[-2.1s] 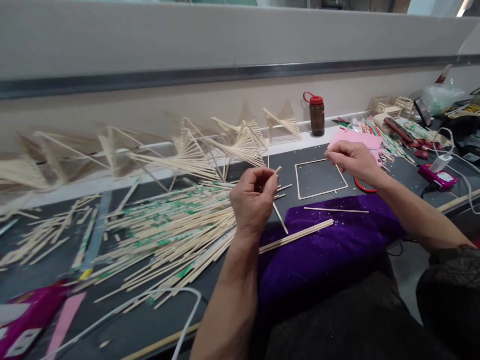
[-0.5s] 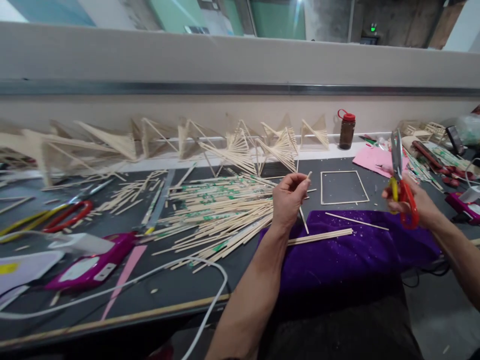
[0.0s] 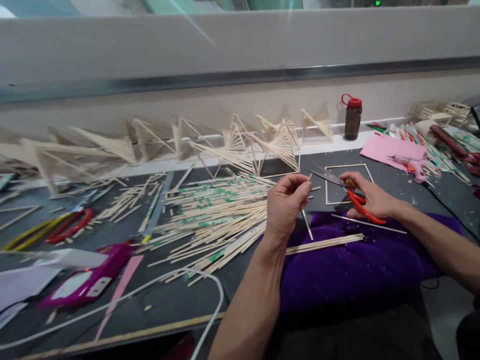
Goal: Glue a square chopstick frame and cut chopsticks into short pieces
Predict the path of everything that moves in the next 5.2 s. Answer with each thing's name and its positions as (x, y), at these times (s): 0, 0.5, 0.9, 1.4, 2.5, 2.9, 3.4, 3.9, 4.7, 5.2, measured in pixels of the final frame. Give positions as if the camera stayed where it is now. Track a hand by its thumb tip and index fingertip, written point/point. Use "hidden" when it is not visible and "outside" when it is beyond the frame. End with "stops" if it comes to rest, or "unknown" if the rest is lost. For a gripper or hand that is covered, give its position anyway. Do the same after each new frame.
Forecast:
red and yellow handled scissors: (349, 192) (344, 200) (345, 201) (347, 204) (350, 203) (355, 207) (355, 196) (353, 201) (354, 199) (381, 165)
wooden chopstick: (308, 179) (319, 187) (323, 189) (326, 189) (327, 190) (332, 194) (331, 181) (328, 186) (328, 184) (328, 162)
left hand: (312, 185)/(308, 183) (321, 195)/(315, 192) (327, 193)/(320, 193) (331, 192)/(323, 194) (331, 194)/(326, 206) (340, 202)/(329, 210) (331, 192)/(327, 196) (329, 192)/(324, 207) (329, 190)/(326, 197) (321, 197)/(323, 198)
right hand: (346, 216)/(338, 181) (345, 229)/(334, 192) (344, 230)/(333, 190) (342, 215)/(329, 193) (349, 214)/(335, 197) (351, 216)/(336, 197) (352, 206)/(338, 190) (352, 212)/(337, 194) (353, 208)/(340, 195) (368, 181)/(359, 167)

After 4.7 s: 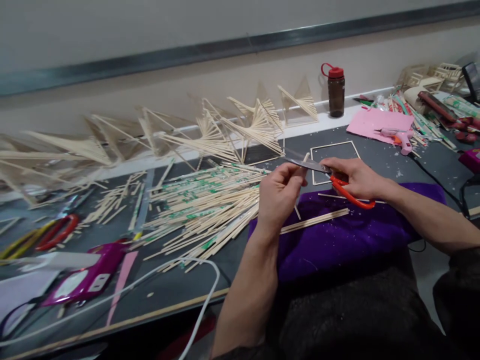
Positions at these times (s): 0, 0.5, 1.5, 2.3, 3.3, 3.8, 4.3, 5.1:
red and yellow handled scissors: (331, 175) (354, 137) (363, 128) (347, 143) (333, 170) (330, 176) stops
wooden chopstick: (303, 162) (304, 140) (313, 122) (299, 154) (311, 151) (307, 162) (309, 164) (310, 164)
thin wooden stick: (334, 197) (334, 197) (306, 165) hidden hidden hidden hidden hidden
short wooden chopstick piece: (298, 213) (298, 213) (298, 213) (290, 194) hidden hidden hidden hidden
left hand: (304, 168)/(303, 176) (301, 177)/(304, 178) (275, 184)/(277, 184) (289, 191)/(286, 203) (310, 158)/(311, 157) (305, 167)/(306, 165) (310, 170)/(309, 169) (310, 169)/(309, 167)
right hand: (333, 185)/(319, 173) (348, 156)/(338, 143) (356, 147)/(346, 130) (347, 164)/(336, 149) (334, 181)/(322, 166) (328, 189)/(320, 168) (322, 199)/(316, 165) (323, 197)/(316, 170)

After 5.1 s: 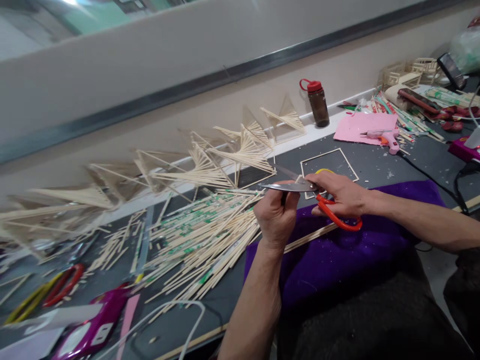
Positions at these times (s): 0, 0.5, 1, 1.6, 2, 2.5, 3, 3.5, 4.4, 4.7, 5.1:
left hand: (295, 188)/(295, 185) (298, 187)/(296, 185) (297, 187)/(297, 186) (297, 187)/(300, 189) (297, 188)/(299, 187) (298, 187)/(299, 188) (296, 186)/(299, 190) (297, 187)/(301, 201) (298, 186)/(300, 192) (297, 187)/(303, 201) (298, 187)/(302, 205)
right hand: (313, 213)/(302, 187) (318, 202)/(306, 187) (313, 214)/(304, 183) (313, 218)/(302, 184) (314, 212)/(304, 190) (318, 203)/(308, 190) (315, 215)/(306, 185) (315, 216)/(305, 186) (316, 208)/(308, 183) stops

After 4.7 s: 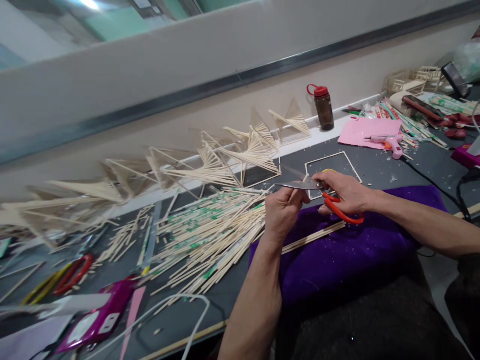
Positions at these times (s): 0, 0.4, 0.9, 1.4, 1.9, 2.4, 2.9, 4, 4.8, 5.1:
red and yellow handled scissors: (323, 191) (324, 191) (322, 190) (323, 191) (324, 190) (323, 190) (337, 169) (343, 157) (343, 151) (342, 152)
wooden chopstick: (304, 180) (305, 180) (303, 178) (304, 179) (305, 180) (304, 178) (309, 165) (306, 163) (303, 159) (303, 158)
left hand: (303, 187)/(307, 201) (304, 188)/(306, 205) (305, 186)/(304, 189) (303, 187)/(305, 201) (304, 187)/(306, 204) (303, 187)/(306, 201) (301, 184)/(306, 181) (290, 182)/(293, 182) (281, 178)/(286, 183) (279, 177)/(282, 179)
right hand: (320, 212)/(311, 184) (320, 210)/(312, 186) (322, 201)/(314, 185) (320, 212)/(311, 183) (322, 207)/(313, 188) (324, 202)/(313, 188) (330, 185)/(324, 170) (333, 166)/(333, 160) (336, 160)/(335, 157) (333, 164)/(334, 157)

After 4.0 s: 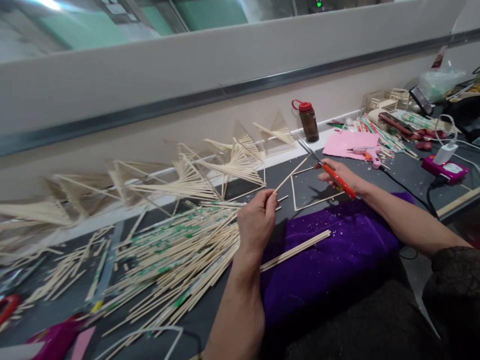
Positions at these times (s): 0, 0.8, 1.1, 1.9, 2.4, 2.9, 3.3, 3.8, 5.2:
red and yellow handled scissors: (326, 169) (321, 163) (319, 164) (310, 178) (320, 160) (289, 203) (298, 198) (299, 202) (293, 209)
wooden chopstick: (291, 175) (287, 172) (287, 171) (290, 173) (291, 168) (285, 192) (287, 195) (287, 196) (285, 192)
left hand: (275, 195)/(278, 194) (265, 191)/(270, 195) (263, 190)/(266, 192) (280, 195)/(280, 188) (283, 195)/(283, 188) (278, 199)/(281, 194) (284, 201)/(287, 201) (283, 203)/(288, 215) (285, 198)/(291, 199)
right hand: (317, 177)/(317, 171) (319, 172)/(319, 168) (317, 176)/(318, 169) (309, 185)/(310, 178) (319, 166)/(322, 166) (301, 224)/(293, 197) (300, 227)/(292, 196) (301, 230)/(292, 195) (304, 214)/(299, 194)

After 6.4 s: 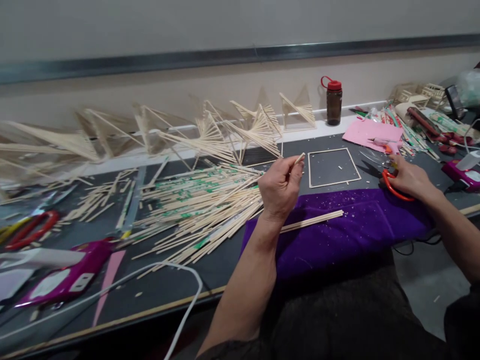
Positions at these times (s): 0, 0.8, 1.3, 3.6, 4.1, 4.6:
wooden chopstick: (299, 160) (276, 149) (291, 153) (315, 168) (311, 165) (259, 146)
left hand: (301, 163)/(303, 159) (279, 154)/(283, 151) (292, 161)/(295, 156) (315, 173)/(318, 170) (311, 170)/(313, 167) (264, 149)/(278, 149)
right hand: (382, 176)/(390, 157) (382, 180)/(386, 172) (320, 181)/(319, 173) unknown

